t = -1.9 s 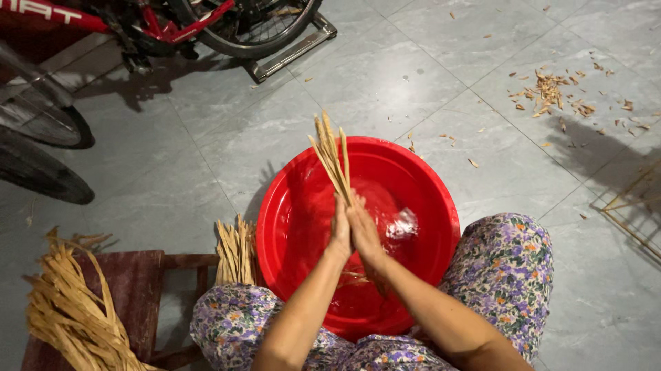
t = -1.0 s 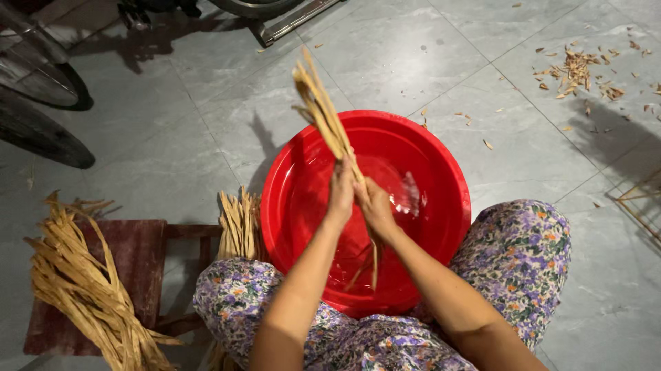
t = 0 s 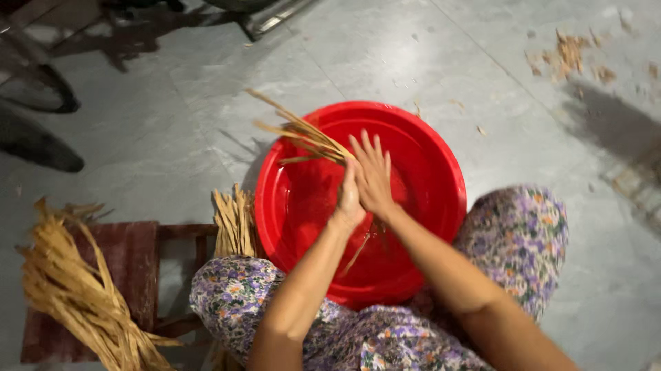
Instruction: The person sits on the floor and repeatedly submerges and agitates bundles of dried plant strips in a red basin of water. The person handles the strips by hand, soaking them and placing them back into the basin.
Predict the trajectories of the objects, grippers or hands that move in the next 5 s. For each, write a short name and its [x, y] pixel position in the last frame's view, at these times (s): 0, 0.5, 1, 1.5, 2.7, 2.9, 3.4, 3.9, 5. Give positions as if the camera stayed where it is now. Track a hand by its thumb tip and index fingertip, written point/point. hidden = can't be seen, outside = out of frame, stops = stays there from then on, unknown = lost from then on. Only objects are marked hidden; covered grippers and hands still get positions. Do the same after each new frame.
bundle of dried plant strips: [343, 158] [289, 162] [291, 170] [301, 165] [326, 152] [322, 159] [321, 155] [314, 175] [335, 157]
left hand: [345, 161]/[364, 151] [275, 144]/[290, 150] [292, 154]/[301, 159] [301, 159]/[316, 158] [320, 155]/[333, 145] [317, 156]/[332, 145] [327, 153]/[342, 146] [296, 147]/[307, 142] [327, 161]/[345, 146]
right hand: [350, 165]/[352, 140] [304, 168]/[312, 148] [306, 191]/[314, 184] [308, 190]/[308, 174] [335, 167]/[337, 146] [334, 170]/[334, 147] [332, 172]/[330, 146] [327, 198]/[332, 182] [338, 164]/[338, 142]

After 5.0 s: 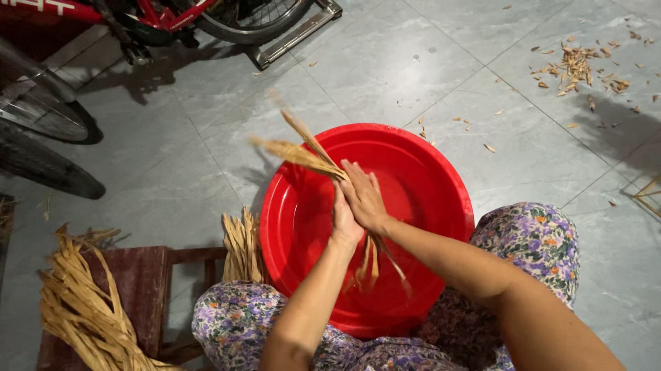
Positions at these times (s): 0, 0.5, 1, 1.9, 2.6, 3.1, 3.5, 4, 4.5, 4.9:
bundle of dried plant strips: [341, 177] [343, 173] [349, 168] [334, 184] [357, 174] [355, 173] [355, 173] [355, 171] [361, 176] [377, 165]
left hand: [334, 182]/[351, 167] [339, 178]/[354, 163] [341, 171]/[353, 161] [327, 175]/[339, 160] [354, 176]/[359, 159] [354, 174]/[355, 160] [353, 170]/[352, 158] [366, 174]/[364, 169] [372, 181]/[375, 180] [369, 176]/[383, 185]
right hand: [344, 184]/[344, 163] [347, 179]/[348, 155] [353, 175]/[353, 149] [336, 191]/[341, 164] [362, 159]/[364, 139] [358, 160]/[354, 142] [363, 155]/[355, 145] [370, 147]/[366, 139] [409, 116]/[413, 115] [374, 135]/[370, 134]

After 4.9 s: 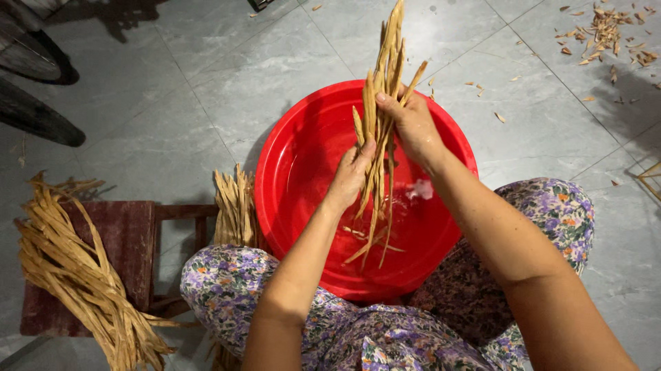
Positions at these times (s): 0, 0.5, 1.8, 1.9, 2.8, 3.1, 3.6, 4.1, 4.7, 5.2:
bundle of dried plant strips: [380, 129] [379, 136] [370, 158] [363, 153] [360, 136] [367, 136] [386, 127] [363, 210] [382, 157] [394, 151]
left hand: [371, 141]/[384, 152] [372, 137]/[375, 126] [382, 163]/[385, 147] [378, 154]/[378, 140] [365, 144]/[360, 124] [369, 143]/[361, 128] [356, 157]/[349, 129] [348, 237]/[353, 218] [374, 170]/[361, 120] [393, 178]/[384, 133]
right hand: [381, 96]/[376, 94] [370, 104]/[369, 103] [441, 47]/[431, 39] [447, 46]/[440, 44] [382, 106]/[385, 87] [367, 144]/[370, 112] [402, 102]/[406, 97] [386, 210]/[389, 211] [380, 140]/[380, 134] [393, 125]/[407, 103]

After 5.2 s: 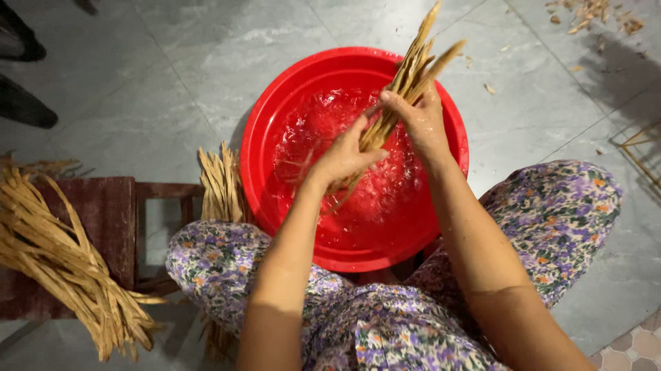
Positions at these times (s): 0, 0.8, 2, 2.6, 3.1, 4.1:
bundle of dried plant strips: [384, 124] [367, 137] [362, 132] [344, 129] [378, 119] [357, 182]
left hand: [384, 153]/[373, 106] [382, 151]/[378, 130] [376, 140]/[364, 110] [368, 135]/[366, 131] [362, 150]/[358, 139] [366, 217]/[373, 197]
right hand: [383, 95]/[397, 73] [397, 73]/[383, 50] [387, 82]/[397, 75] [398, 87]/[402, 50] [428, 58]/[420, 67] [390, 167]/[404, 161]

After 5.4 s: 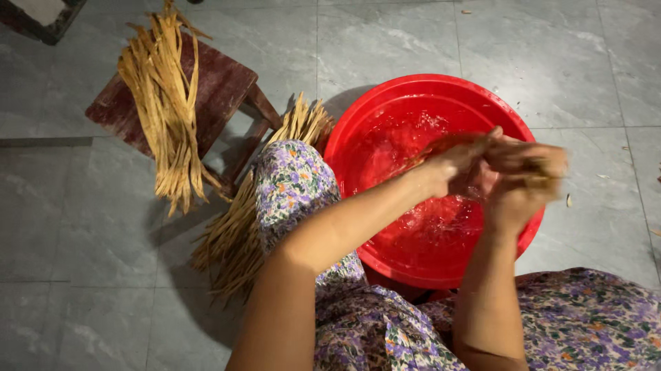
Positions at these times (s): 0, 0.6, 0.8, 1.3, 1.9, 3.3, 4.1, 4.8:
bundle of dried plant strips: [485, 155] [248, 32] [147, 57] [161, 94] hidden hidden hidden hidden
bundle of dried plant strips: hidden hidden hidden hidden hidden [447, 111] [368, 227] [395, 174]
left hand: [498, 131]/[490, 162] outside/[258, 9] [141, 24]/[131, 26] [192, 112]/[155, 106] [279, 178]/[271, 178] [390, 139]/[396, 118] [361, 232]/[351, 225] [404, 143]/[412, 150]
right hand: [526, 153]/[530, 152] [479, 148]/[488, 125] [464, 146]/[467, 128] [451, 148]/[451, 134] [422, 163]/[420, 153] [450, 151]/[470, 118] [413, 212]/[424, 215] [401, 158]/[414, 152]

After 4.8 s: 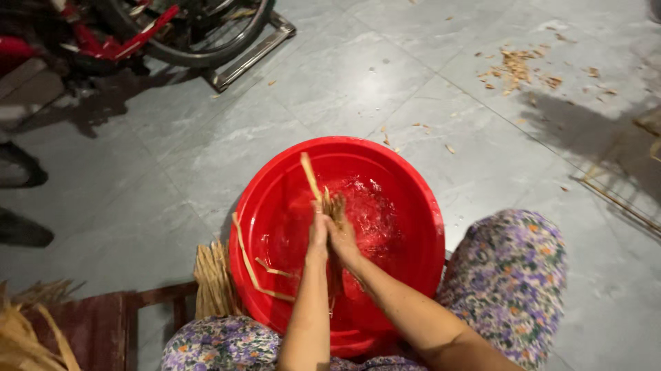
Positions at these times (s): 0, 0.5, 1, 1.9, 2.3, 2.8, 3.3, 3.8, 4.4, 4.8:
bundle of dried plant strips: [333, 227] [323, 225] [341, 223] [363, 229] [321, 221] [328, 216] [333, 218] [340, 217] [334, 212] [347, 209]
left hand: [316, 200]/[329, 196] [312, 203]/[327, 196] [328, 202]/[342, 193] [343, 197]/[362, 191] [295, 185]/[312, 177] [319, 207]/[334, 197] [322, 204]/[335, 198] [325, 193]/[335, 189] [310, 208]/[337, 195] [332, 202]/[353, 194]
right hand: [323, 214]/[330, 199] [307, 212]/[314, 199] [336, 204]/[343, 179] [342, 189]/[349, 166] [320, 224]/[320, 204] [326, 218]/[328, 197] [330, 216]/[329, 195] [345, 193]/[344, 188] [330, 214]/[327, 217] [342, 202]/[344, 188]

